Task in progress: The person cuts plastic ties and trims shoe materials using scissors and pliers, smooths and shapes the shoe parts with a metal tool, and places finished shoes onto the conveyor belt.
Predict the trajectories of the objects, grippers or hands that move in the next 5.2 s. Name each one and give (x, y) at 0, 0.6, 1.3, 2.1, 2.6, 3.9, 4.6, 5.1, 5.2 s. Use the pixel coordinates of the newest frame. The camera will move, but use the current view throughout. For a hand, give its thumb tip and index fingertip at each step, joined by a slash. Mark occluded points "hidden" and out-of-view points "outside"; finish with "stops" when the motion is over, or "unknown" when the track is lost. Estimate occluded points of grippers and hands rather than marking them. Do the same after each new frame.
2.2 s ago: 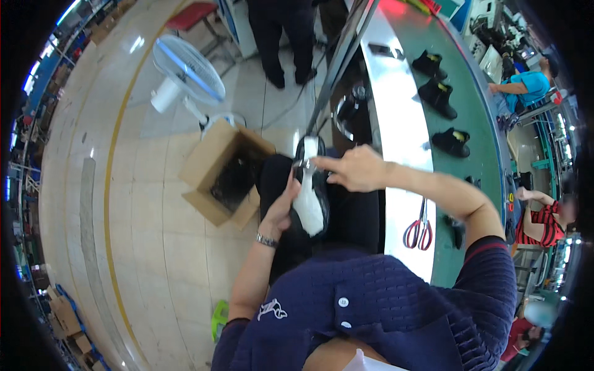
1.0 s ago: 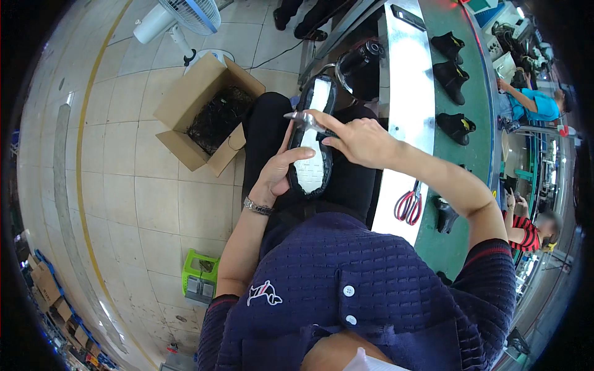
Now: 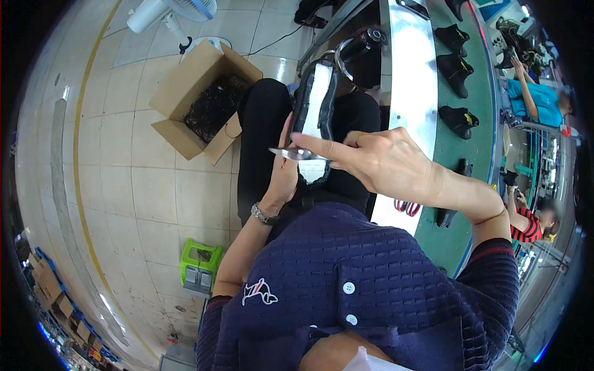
black ankle boot with white insole: (315, 122) (315, 118) (306, 118) (296, 121) (303, 128) (452, 170) (456, 184) stops
black ankle boot with white insole: (458, 121) (458, 121) (458, 121) (458, 121) (458, 121) (458, 121) (464, 140) (434, 128) (408, 122)
green-handled lasting pliers: (317, 157) (315, 189) (315, 140) (312, 127) (398, 115) (404, 154) stops
left hand: (298, 146)/(289, 119) (323, 181)/(323, 165) (320, 181)/(319, 158) (305, 178)/(304, 150) (322, 134)/(311, 108) (371, 164)/(366, 122) (337, 142)/(340, 126) (388, 159)/(411, 97) (369, 159)/(382, 96)
right hand: (340, 166)/(299, 139) (334, 186)/(292, 183) (324, 150)/(300, 119) (324, 140)/(296, 102) (385, 132)/(392, 107) (461, 188)/(467, 190) (463, 132)/(465, 137) (466, 105)/(459, 112) (446, 88)/(433, 95)

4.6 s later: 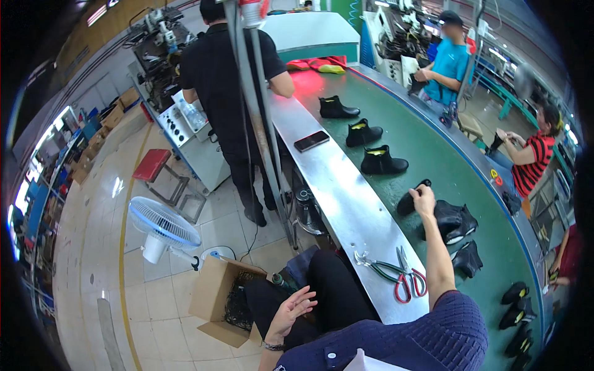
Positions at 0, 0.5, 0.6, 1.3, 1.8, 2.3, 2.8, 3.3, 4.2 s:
black ankle boot with white insole: (412, 198) (331, 259) (319, 266) (329, 290) (344, 298) (336, 295) (299, 301) stops
left hand: (306, 300)/(308, 286) (332, 293)/(319, 243) (324, 300)/(307, 255) (336, 322)/(324, 288) (354, 303)/(329, 295) (345, 300)/(329, 292) (293, 304)/(291, 279) (302, 294)/(296, 289) (283, 287)/(290, 292)
right hand: (411, 191)/(416, 191) (337, 223)/(343, 227) (315, 230)/(321, 235) (337, 299)/(341, 294) (365, 302)/(369, 302) (353, 300)/(370, 297) (320, 331)/(312, 296) (306, 320)/(315, 311) (315, 331)/(307, 299)

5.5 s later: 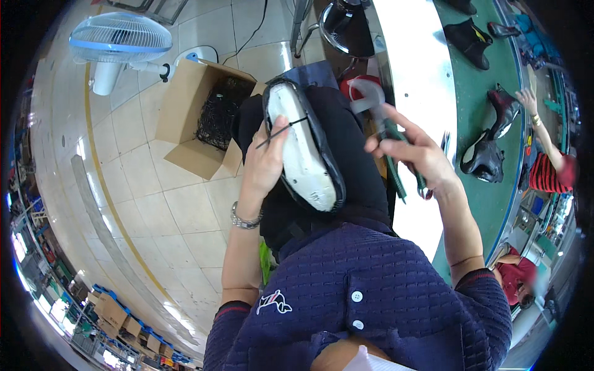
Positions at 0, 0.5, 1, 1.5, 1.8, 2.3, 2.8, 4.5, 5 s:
black ankle boot with white insole: (303, 147) (307, 149) (311, 150) (308, 147) (304, 146) (298, 148) (281, 146) (308, 144) (308, 144)
green-handled lasting pliers: (386, 132) (333, 121) (323, 107) (302, 90) (292, 93) (375, 73) (419, 111) (419, 111) (417, 99)
red-handled scissors: (442, 153) (442, 153) (442, 153) (442, 153) (442, 153) (442, 153) (433, 168) (445, 194) (472, 198)
black plastic zip tie: (289, 125) (290, 130) (295, 132) (294, 127) (286, 125) (279, 122) (268, 119) (196, 162) hidden
left hand: (282, 119)/(280, 113) (272, 103)/(265, 93) (279, 134)/(281, 97) (274, 131)/(278, 95) (268, 116)/(268, 93) (259, 110)/(271, 87) (253, 104)/(272, 84) (172, 165)/(181, 155) (331, 138)/(340, 109)
right hand: (387, 142)/(377, 109) (325, 132)/(317, 97) (345, 130)/(327, 92) (329, 114)/(301, 66) (322, 112)/(290, 70) (368, 108)/(383, 76) (431, 168)/(439, 167) (415, 172)/(428, 170) (404, 104)/(423, 99)

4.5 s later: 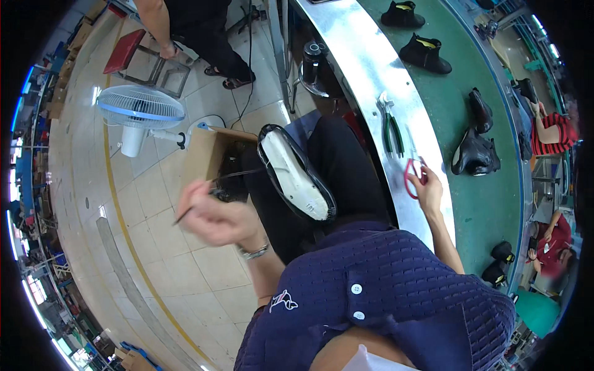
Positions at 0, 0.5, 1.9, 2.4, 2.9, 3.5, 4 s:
black ankle boot with white insole: (296, 173) (296, 173) (303, 120) (304, 118) stops
green-handled lasting pliers: (390, 123) (386, 115) (335, 102) (334, 88) (326, 86) (324, 104) (308, 94)
red-handled scissors: (416, 173) (432, 167) stops
left hand: (200, 184)/(205, 181) (315, 164)/(315, 139) (318, 134)/(305, 102) (323, 130)/(309, 103) (323, 127)/(309, 105) (322, 128)/(312, 109) (306, 137)/(294, 112)
right hand: (405, 177)/(418, 172) (378, 124)/(393, 113) (350, 115)/(333, 95) (336, 101)/(330, 73) (334, 105)/(329, 79) (335, 117)/(323, 90) (323, 117)/(309, 86)

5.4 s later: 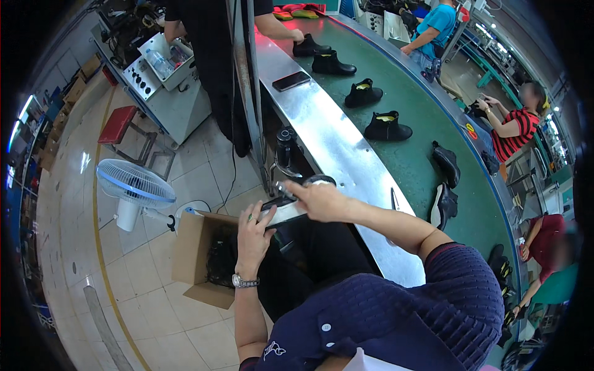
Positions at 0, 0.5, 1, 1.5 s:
black ankle boot with white insole: (291, 206) (257, 246) (271, 247) (276, 246)
green-handled lasting pliers: (290, 194) (286, 244) (268, 258) (283, 260)
left hand: (274, 231)/(271, 206) (243, 256)/(245, 259) (263, 266)/(263, 266) (254, 244)/(266, 238)
right hand: (298, 205)/(289, 183) (294, 256)/(274, 237) (297, 258)/(275, 255) (306, 262)/(280, 254)

